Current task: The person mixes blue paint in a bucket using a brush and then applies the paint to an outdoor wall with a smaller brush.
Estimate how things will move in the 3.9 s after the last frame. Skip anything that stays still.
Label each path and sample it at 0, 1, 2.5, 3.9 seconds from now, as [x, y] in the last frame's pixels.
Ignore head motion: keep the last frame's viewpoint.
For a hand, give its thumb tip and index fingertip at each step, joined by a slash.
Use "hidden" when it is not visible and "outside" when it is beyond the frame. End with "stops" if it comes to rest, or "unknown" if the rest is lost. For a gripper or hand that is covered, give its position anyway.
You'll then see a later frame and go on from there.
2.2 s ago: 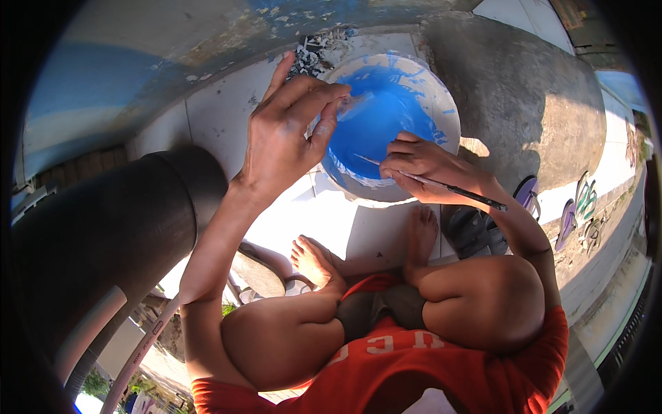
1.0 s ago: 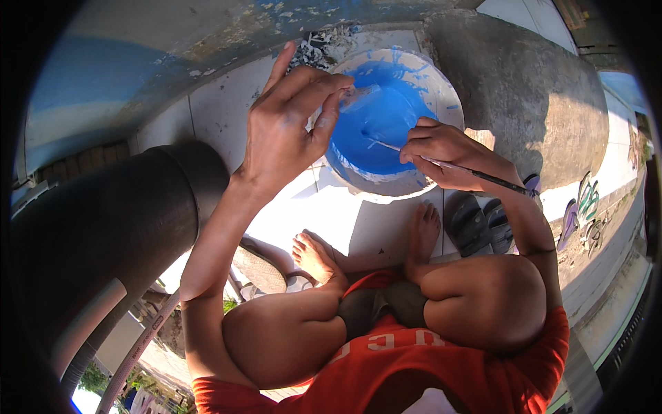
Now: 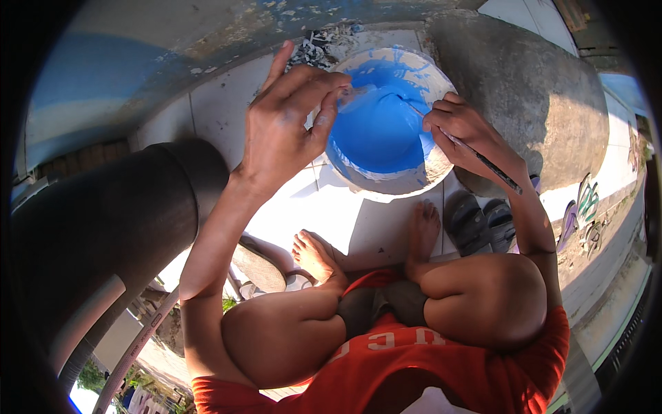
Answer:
long thin stirring stick with black end: [453, 139] [432, 158] [415, 146] [412, 141]
paintbrush with red-tipped wooden handle: [351, 94] [354, 102] [361, 101] [364, 96]
left hand: [329, 91]/[345, 83] [330, 100]/[346, 92] [323, 101]/[338, 97] [343, 81]/[356, 73]
right hand: [434, 131]/[430, 131] [411, 159]/[411, 158] [406, 149]/[413, 152] [401, 144]/[406, 147]

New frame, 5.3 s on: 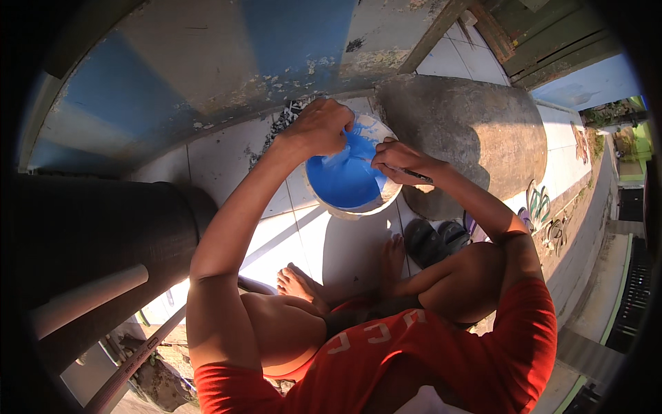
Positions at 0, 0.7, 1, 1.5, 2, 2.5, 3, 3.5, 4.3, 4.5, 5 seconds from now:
long thin stirring stick with black end: [395, 169] [387, 187] [389, 180] [383, 181] [395, 167] [393, 177] [386, 168] [388, 174] [387, 165] [395, 175] [403, 162]
paintbrush with red-tipped wooden handle: [335, 153] [328, 150] [323, 151] stops
left hand: [336, 135]/[346, 127] [333, 127]/[341, 119] stops
right hand: [379, 171]/[377, 174] [375, 193]/[369, 199] [377, 180]/[375, 186] [373, 187]/[370, 191] [385, 168]/[385, 170] [382, 179]/[383, 183] [371, 173]/[370, 176] [376, 174]/[374, 176] [376, 168]/[374, 169] [384, 182]/[383, 185] [393, 165]/[391, 168]

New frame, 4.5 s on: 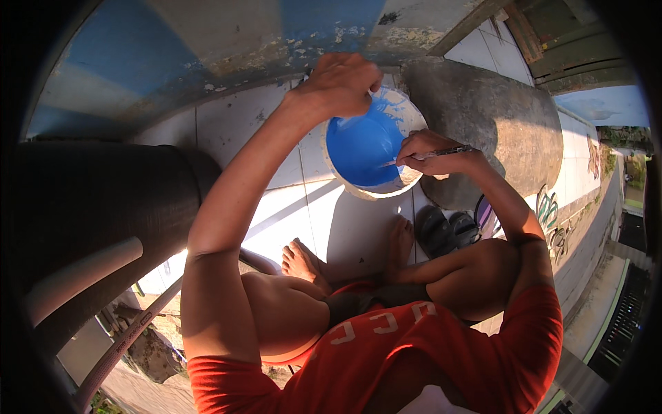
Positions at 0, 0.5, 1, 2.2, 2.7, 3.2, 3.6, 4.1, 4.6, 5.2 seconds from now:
long thin stirring stick with black end: [418, 156] [428, 143] [423, 154] [398, 160] [414, 154] [408, 160] [409, 157] [411, 142] [444, 141] [446, 148]
paintbrush with red-tipped wooden handle: [346, 120] [347, 121] [350, 123] [362, 117] [363, 114] [360, 112] [358, 112] [362, 112] [358, 115] [352, 120]
right hand: [406, 162]/[405, 164] [417, 145]/[414, 148] [414, 155]/[409, 157] [382, 161]/[384, 165] [403, 152]/[404, 157] [398, 160]/[394, 164] [397, 160]/[393, 166] [398, 148]/[395, 150] [427, 139]/[425, 150] [431, 135]/[435, 152]

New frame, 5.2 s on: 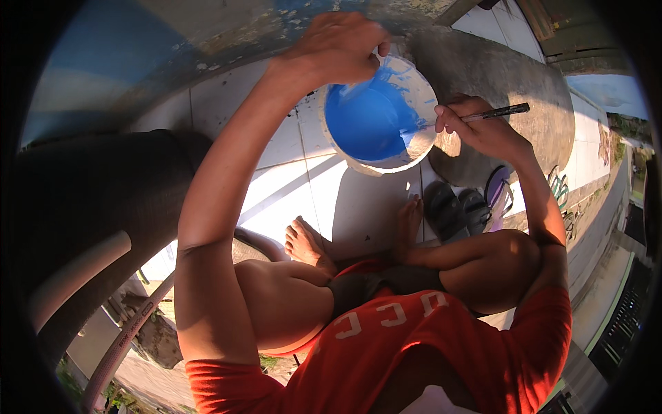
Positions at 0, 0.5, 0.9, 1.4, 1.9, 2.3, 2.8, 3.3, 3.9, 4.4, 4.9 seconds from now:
long thin stirring stick with black end: [457, 120] [458, 126] [460, 138] [429, 145] [420, 130] [440, 122] [445, 101] [450, 98] [446, 114] [444, 104] [452, 98]
left hand: [367, 52]/[378, 46] [367, 56]/[380, 48] [365, 58]/[380, 48] [359, 56]/[373, 49] [359, 66]/[372, 63] [349, 75]/[364, 71] [345, 73]/[358, 69] [352, 70]/[362, 66] [357, 83]/[369, 78] stops
right hand: [440, 106]/[445, 125] [441, 119]/[444, 120] [444, 133]/[444, 133] [409, 140]/[418, 145] [406, 132]/[407, 134] [429, 131]/[431, 128] [422, 97]/[440, 107] [429, 99]/[446, 105] [439, 130]/[435, 125] [442, 110]/[445, 108] [439, 102]/[436, 102]

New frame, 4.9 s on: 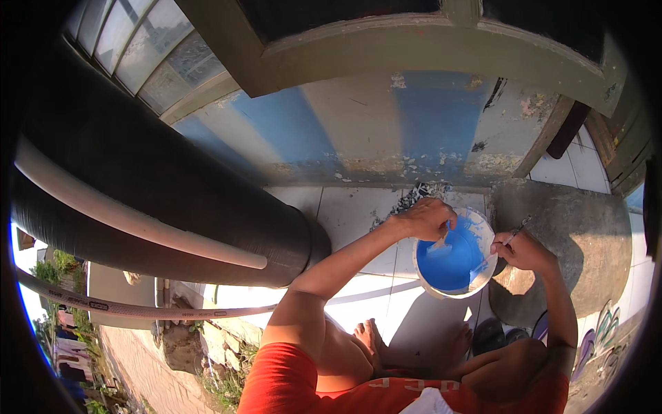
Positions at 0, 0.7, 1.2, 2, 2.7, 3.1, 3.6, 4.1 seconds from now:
long thin stirring stick with black end: [503, 245] [503, 246] [506, 249] [520, 239] [528, 244] [522, 235] [477, 199] [456, 198]
left hand: [440, 230]/[447, 229] [433, 232]/[439, 233] [431, 233]/[435, 235] [411, 202]/[416, 203] [344, 193]/[349, 190] [348, 205]/[351, 202] [354, 289]/[358, 269] [314, 341]/[321, 330]
right hand: [492, 248]/[492, 249] [495, 258]/[491, 259] [497, 257]/[495, 258] [510, 243]/[510, 247] [529, 242]/[527, 243] [537, 220]/[534, 227] [494, 194]/[488, 197] [468, 193]/[463, 197]

